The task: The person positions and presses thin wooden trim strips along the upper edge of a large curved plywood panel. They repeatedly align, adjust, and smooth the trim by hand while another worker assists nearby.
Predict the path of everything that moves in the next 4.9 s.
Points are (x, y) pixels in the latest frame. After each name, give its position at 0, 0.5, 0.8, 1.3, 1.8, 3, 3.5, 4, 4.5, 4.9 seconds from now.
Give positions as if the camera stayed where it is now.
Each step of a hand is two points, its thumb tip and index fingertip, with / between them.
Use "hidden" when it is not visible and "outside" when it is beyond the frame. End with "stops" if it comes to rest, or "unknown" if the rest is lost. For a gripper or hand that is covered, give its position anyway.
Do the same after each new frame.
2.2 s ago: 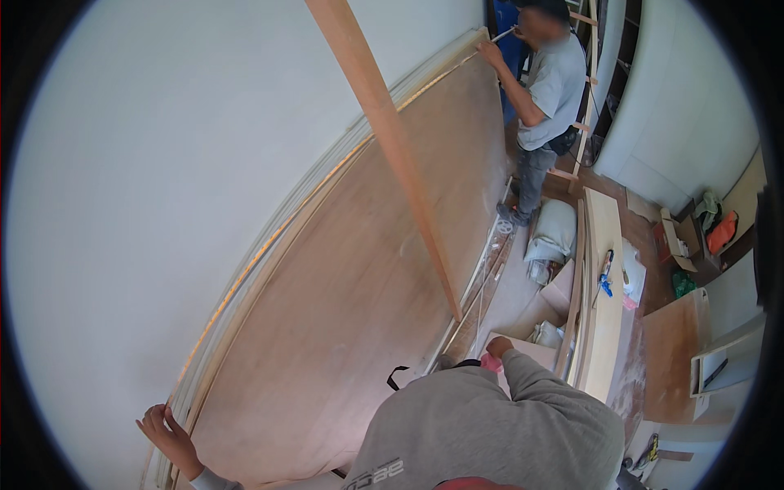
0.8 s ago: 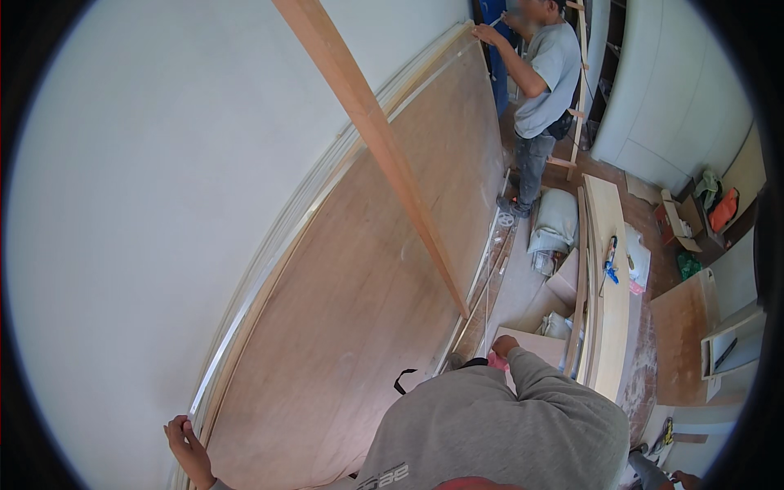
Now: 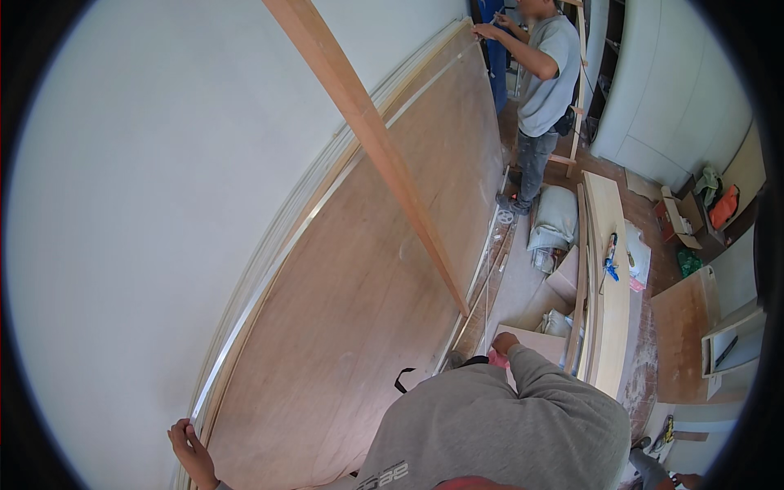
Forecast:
long thin bent metal trim strip: (315, 211) (316, 212) (317, 212) (309, 199) (300, 184) (295, 167) (296, 166) (281, 176) (243, 203) (266, 203)
left hand: (186, 428)/(186, 425) (188, 435)/(188, 433) (190, 434)/(190, 432) (189, 436)/(190, 433) (182, 429)/(182, 425) (176, 428)/(176, 429) (173, 425)/(174, 426) (160, 416)/(161, 416) (158, 416)/(154, 413) (161, 436)/(157, 432)
right hand: (494, 345)/(497, 347) (494, 345)/(496, 346) (496, 345)/(498, 346) (493, 344)/(496, 345) (494, 346)/(495, 346) (494, 346)/(494, 345) (492, 344)/(493, 343) (435, 148)/(429, 154) (383, 86)/(383, 93) (390, 80)/(384, 90)

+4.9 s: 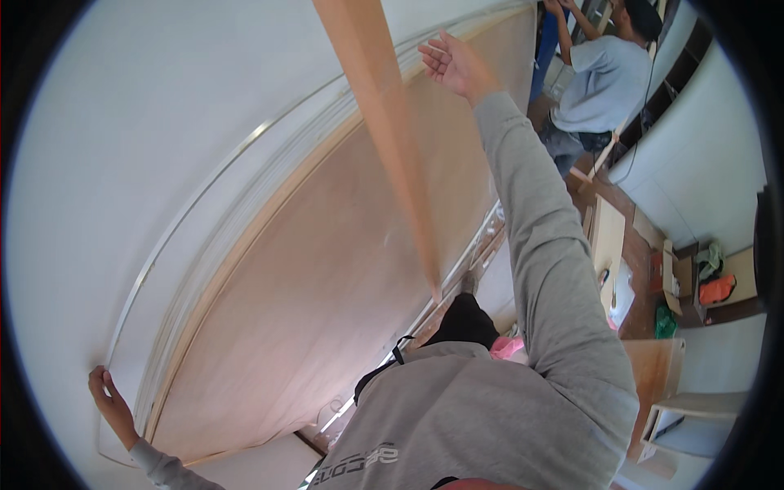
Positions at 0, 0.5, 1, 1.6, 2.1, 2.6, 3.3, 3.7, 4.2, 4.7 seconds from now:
long thin bent metal trim strip: (260, 131) (292, 111) (315, 78) (310, 87) (344, 62) (339, 26) (291, 11) (280, 9) outside outside
left hand: (104, 373)/(100, 368) (106, 385)/(104, 382) (108, 385)/(105, 382) (384, 222)/(384, 219) (301, 97)/(285, 101) (279, 88)/(275, 88) (210, 131)/(207, 129) (185, 147)/(183, 147) (152, 166)/(151, 165) (117, 200)/(118, 198)
right hand: (440, 32)/(430, 42) (415, 32)/(408, 42) (413, 18)/(405, 23) (406, 14)/(400, 19) (403, 13)/(395, 21) (455, 31)/(442, 35) outside outside outside outside

